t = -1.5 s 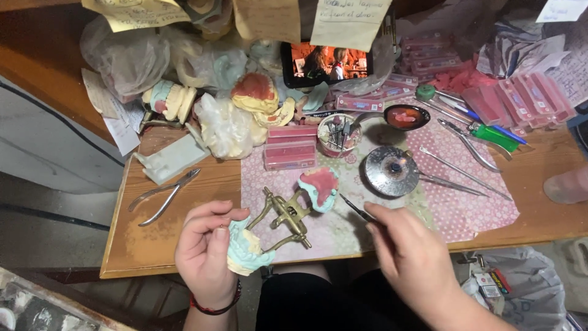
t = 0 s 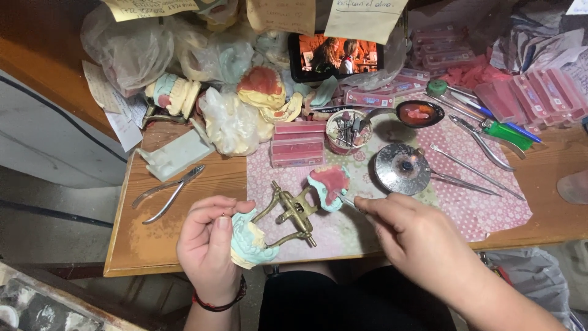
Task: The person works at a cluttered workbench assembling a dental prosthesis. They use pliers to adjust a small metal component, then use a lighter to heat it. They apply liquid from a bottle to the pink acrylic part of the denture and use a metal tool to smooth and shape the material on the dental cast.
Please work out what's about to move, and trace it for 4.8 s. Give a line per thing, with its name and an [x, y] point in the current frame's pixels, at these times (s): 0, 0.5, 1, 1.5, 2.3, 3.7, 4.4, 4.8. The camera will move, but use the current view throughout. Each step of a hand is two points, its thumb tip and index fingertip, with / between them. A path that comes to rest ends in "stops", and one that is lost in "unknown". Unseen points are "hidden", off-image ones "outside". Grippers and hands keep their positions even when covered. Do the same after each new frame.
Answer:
flat metal wax knife: [360, 209] [360, 213] [361, 215] [384, 198] hidden [502, 164] [530, 180] [530, 180]
double-ended metal wax spatula: [459, 183] [459, 183] [459, 183] [459, 183] [459, 183] [459, 183] [478, 174] [519, 132]
left hand: [225, 217]/[230, 215] [220, 210]/[226, 210] [219, 209]/[225, 210] [224, 212]/[229, 211] [222, 210]/[226, 210] [195, 198]/[195, 197] [218, 198]/[223, 197] [213, 199]/[217, 197]
right hand: [379, 224]/[359, 203] [374, 218]/[357, 210] [364, 218]/[354, 214] [369, 217]/[369, 204] [422, 216]/[418, 205] [504, 172]/[496, 166] [472, 195]/[474, 167] [515, 126]/[500, 114]

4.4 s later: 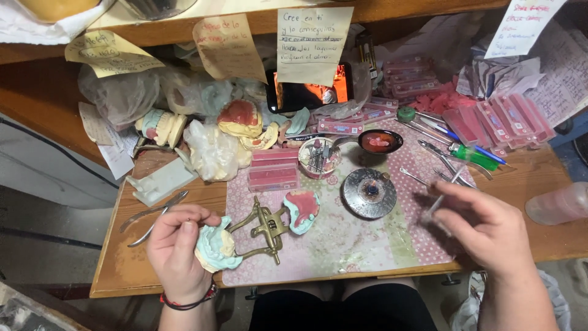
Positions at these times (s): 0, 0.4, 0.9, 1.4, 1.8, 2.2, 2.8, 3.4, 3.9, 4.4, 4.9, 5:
double-ended metal wax spatula: [443, 196] [471, 158] [439, 140] [428, 140] [428, 138] [436, 173] [336, 250] [325, 254] [376, 252] [455, 149] [441, 147] [441, 147]
left hand: [192, 222]/[197, 220] [188, 222]/[194, 220] [194, 219]/[198, 217] [194, 218]/[199, 216] [193, 218]/[197, 216] [203, 229]/[210, 226] [190, 214]/[196, 215] [186, 213]/[193, 214] [189, 213]/[194, 216] [193, 224]/[199, 222] [199, 227]/[205, 225] [199, 226]/[205, 224]
right hand: [437, 216]/[437, 189] [463, 153]/[453, 141] [442, 136]/[437, 134] [432, 136]/[426, 135] [438, 135]/[431, 134] [440, 172]/[430, 168] [356, 275]/[345, 256] [339, 278]/[326, 261] [385, 269]/[379, 250] [467, 143]/[451, 143] [445, 142]/[435, 141] [444, 142]/[433, 140]

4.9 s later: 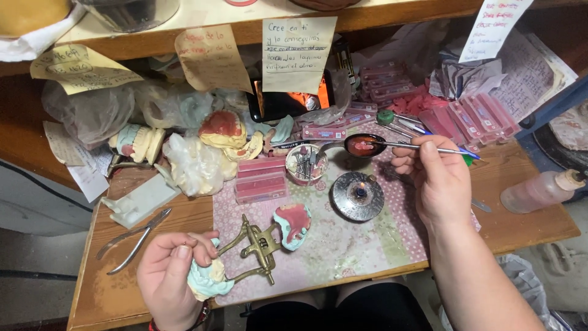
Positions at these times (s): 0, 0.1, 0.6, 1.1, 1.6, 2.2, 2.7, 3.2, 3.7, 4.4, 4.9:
double-ended metal wax spatula: [423, 147] [423, 147] [397, 207] [341, 248] [358, 238] [353, 228] [392, 207] [410, 195] [374, 224] [339, 270] [342, 266]
left hand: [187, 248]/[193, 245] [186, 247]/[194, 244] [180, 242]/[187, 240] [174, 238]/[182, 240] stops
right hand: [426, 142]/[416, 141] [425, 142]/[414, 141] [405, 208]/[390, 202] [351, 257]/[342, 251] [368, 247]/[359, 240] [367, 230]/[354, 224] [406, 205]/[389, 203] [426, 192]/[411, 191] [389, 225]/[374, 222] [341, 283]/[331, 268] [346, 279]/[335, 264]

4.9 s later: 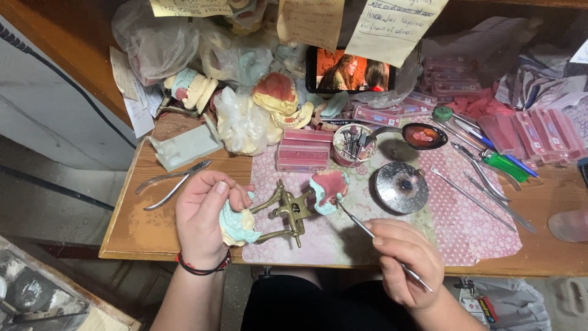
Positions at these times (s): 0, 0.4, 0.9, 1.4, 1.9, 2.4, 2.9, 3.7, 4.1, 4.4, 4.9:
double-ended metal wax spatula: [385, 246] [427, 235] [486, 148] [472, 144] [404, 212] [376, 245] [382, 243] [485, 149] [477, 147] [479, 166] [385, 243]
right hand: [387, 259]/[377, 243] [429, 241]/[421, 227] [499, 144]/[483, 142] [490, 144]/[474, 139] [420, 218]/[405, 209] [378, 259]/[369, 243] [384, 255]/[373, 241] [499, 145]/[483, 142] [490, 144]/[475, 139] [492, 168]/[476, 162] [387, 251]/[377, 237]

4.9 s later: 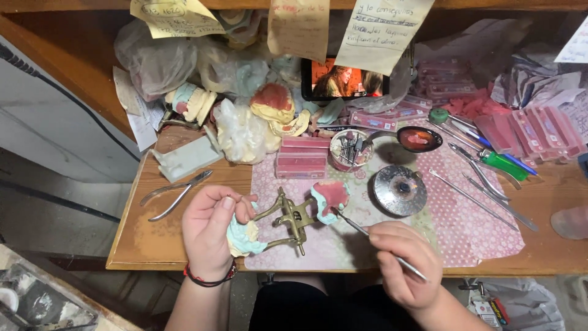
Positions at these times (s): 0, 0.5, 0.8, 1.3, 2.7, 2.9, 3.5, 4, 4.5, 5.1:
double-ended metal wax spatula: [382, 246] [383, 255] [383, 255] [426, 246] [381, 252] [378, 252] [384, 253] [490, 179] [493, 197] [457, 210]
right hand: [384, 253]/[374, 240] [380, 266]/[371, 252] [380, 265]/[371, 251] [418, 245]/[407, 233] [381, 262]/[370, 247] [380, 264]/[370, 248] [387, 266]/[376, 251] [492, 180]/[483, 173] [484, 226]/[482, 183] [459, 215]/[452, 208]

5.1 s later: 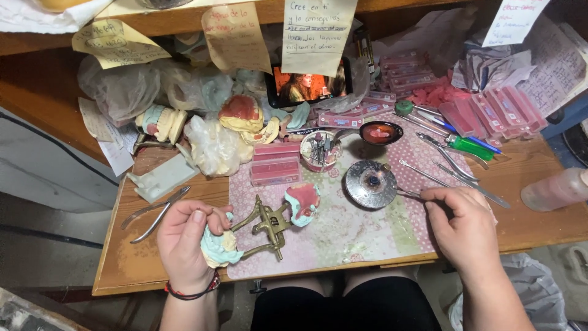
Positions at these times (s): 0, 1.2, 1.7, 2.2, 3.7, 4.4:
double-ended metal wax spatula: [424, 200] [410, 201] stops
right hand: [430, 204]/[424, 198] [316, 215]/[316, 182] [319, 217]/[314, 185] [315, 219]/[314, 186] [317, 218]/[313, 188] [320, 220]/[319, 184]

